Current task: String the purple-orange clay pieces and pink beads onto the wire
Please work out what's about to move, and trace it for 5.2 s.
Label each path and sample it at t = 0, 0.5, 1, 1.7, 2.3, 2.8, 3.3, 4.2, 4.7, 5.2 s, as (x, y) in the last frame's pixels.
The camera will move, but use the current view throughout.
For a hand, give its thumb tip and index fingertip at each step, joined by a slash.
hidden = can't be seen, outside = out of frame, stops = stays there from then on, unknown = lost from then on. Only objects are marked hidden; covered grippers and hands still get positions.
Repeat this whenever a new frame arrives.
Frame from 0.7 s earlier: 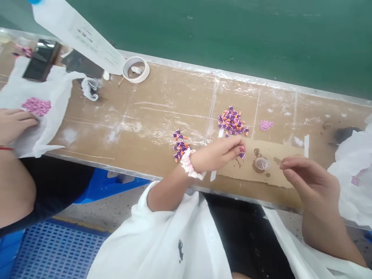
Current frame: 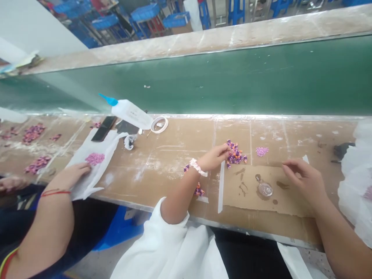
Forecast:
thin metal wire pin: hidden hidden hidden hidden hidden (260, 201) (262, 200) (267, 192) (270, 188) (265, 187)
left hand: (230, 152)/(231, 156) (256, 231)/(257, 225) (255, 200)/(250, 199) (255, 191)/(255, 192) (261, 201)/(259, 205) (261, 199)/(258, 205) (259, 202)/(263, 204) (187, 174)/(192, 175) (189, 169)/(193, 176) (189, 165)/(191, 170)
right hand: (284, 168)/(283, 168) (271, 160)/(267, 149) (277, 156)/(270, 155) (271, 163)/(271, 169) (268, 201)/(261, 204) (266, 205)/(265, 201) (265, 202)/(263, 197) unknown

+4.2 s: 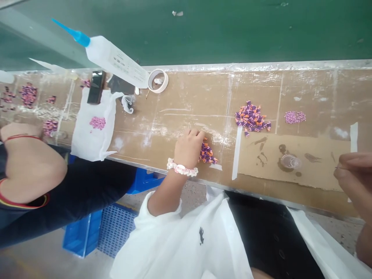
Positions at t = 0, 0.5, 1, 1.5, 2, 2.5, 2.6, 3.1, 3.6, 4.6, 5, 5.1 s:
purple-orange clay piece: hidden hidden hidden (259, 156) (269, 168) (272, 170) (272, 170) (275, 169) (276, 172) (265, 123) hidden hidden
purple-orange clay piece: hidden hidden hidden hidden hidden hidden hidden hidden hidden hidden (219, 145) (227, 150)
thin metal wire pin: (296, 165) (296, 161) (289, 159) (296, 166) (280, 175) (279, 176) (279, 176) (279, 173) hidden hidden hidden hidden
left hand: (197, 140)/(203, 142) (199, 136)/(203, 143) (199, 131)/(201, 136) (263, 154)/(257, 158) (275, 165)/(269, 171) (277, 167)/(272, 172) (277, 167)/(272, 172) (279, 166)/(273, 169) (278, 174)/(273, 174) (205, 152)/(212, 151) (216, 146)/(220, 148) (229, 149)/(229, 149)

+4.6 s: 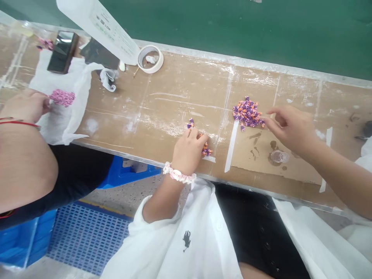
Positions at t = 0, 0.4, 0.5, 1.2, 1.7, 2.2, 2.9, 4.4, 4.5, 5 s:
purple-orange clay piece: hidden (215, 137) (224, 141) (246, 150) (265, 156) (263, 153) (279, 160) (268, 151) (264, 147) (260, 145)
thin metal wire pin: hidden hidden hidden hidden hidden hidden (282, 163) (288, 162) (287, 162) (278, 154)
left hand: (198, 143)/(205, 144) (212, 137)/(215, 140) (226, 140)/(225, 141) (270, 167)/(267, 165) (271, 154)/(263, 158) (269, 155)/(262, 156) (286, 164)/(278, 170) (274, 153)/(268, 154) (270, 148)/(263, 151) (267, 144)/(261, 149)
right hand: (267, 119)/(266, 119) (297, 126)/(299, 129) (294, 129)/(295, 130) (269, 161)/(269, 172) (292, 112)/(287, 116) (289, 111)/(289, 115) (282, 166)/(283, 169) (292, 167)/(296, 162) (291, 167)/(291, 161) (286, 161)/(279, 158)

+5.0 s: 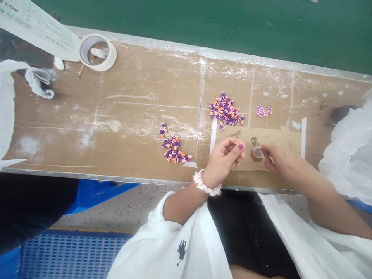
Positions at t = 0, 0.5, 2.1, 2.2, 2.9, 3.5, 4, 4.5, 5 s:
purple-orange clay piece: (240, 146) (251, 155) (256, 164) (256, 164) (260, 172) (266, 178) (268, 177) (264, 173) (228, 112)
thin metal wire pin: (260, 150) (260, 160) (262, 170) (263, 170) (267, 180) hidden hidden hidden hidden
left hand: (246, 144)/(242, 149) (258, 153)/(249, 158) (269, 164)/(254, 166) (270, 164)/(254, 167) (275, 174)/(259, 175) (268, 181)/(264, 181) (268, 181)/(267, 181) (265, 177)/(263, 177) (228, 117)/(231, 114)
right hand: (268, 157)/(261, 155) (263, 164)/(275, 171) (265, 171)/(274, 176) (266, 171)/(276, 177) (266, 183)/(282, 201) (267, 184)/(271, 180) (272, 179)/(276, 185) (270, 175)/(274, 181) (282, 142)/(283, 139)

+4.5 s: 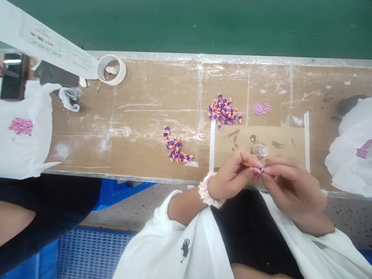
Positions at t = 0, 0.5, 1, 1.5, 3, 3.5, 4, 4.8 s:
purple-orange clay piece: (257, 169) (224, 112) hidden hidden hidden hidden hidden hidden
thin metal wire pin: hidden hidden hidden hidden (259, 157) (261, 160) (263, 148) (274, 150)
left hand: (258, 173)/(257, 173) (225, 116)/(228, 113) (234, 146)/(237, 138) (244, 152)/(245, 149) (258, 160)/(257, 165) (261, 162)/(257, 169) (228, 145)/(231, 149) (168, 145)/(165, 144)
right hand: (265, 172)/(265, 177) (280, 138)/(279, 135) (273, 116)/(267, 116) (277, 114)/(275, 118) (263, 162)/(263, 159) (265, 164)/(266, 164) (271, 153)/(265, 151) (274, 155)/(274, 157)

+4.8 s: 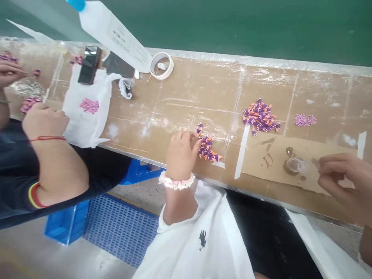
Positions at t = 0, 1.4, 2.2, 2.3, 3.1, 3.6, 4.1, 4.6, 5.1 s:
purple-orange clay piece: hidden (279, 167) (281, 170) (281, 172) (284, 175) (283, 173) (260, 126) hidden hidden
thin metal wire pin: (316, 167) (299, 169) (294, 175) (292, 178) (288, 180) hidden hidden hidden hidden
left hand: (200, 141)/(197, 140) (270, 163)/(279, 164) (285, 164)/(276, 164) (288, 167)/(276, 165) (287, 167)/(276, 168) (287, 166)/(275, 167) (268, 129)/(263, 122) (275, 148)/(271, 142) (274, 149)/(272, 146)
right hand: (315, 173)/(316, 176) (301, 176)/(312, 183) (294, 181)/(305, 176) (293, 182)/(303, 177) (290, 179)/(292, 177) (289, 176)/(288, 178) (321, 143)/(319, 142) (317, 127)/(309, 126) (322, 130)/(316, 132)

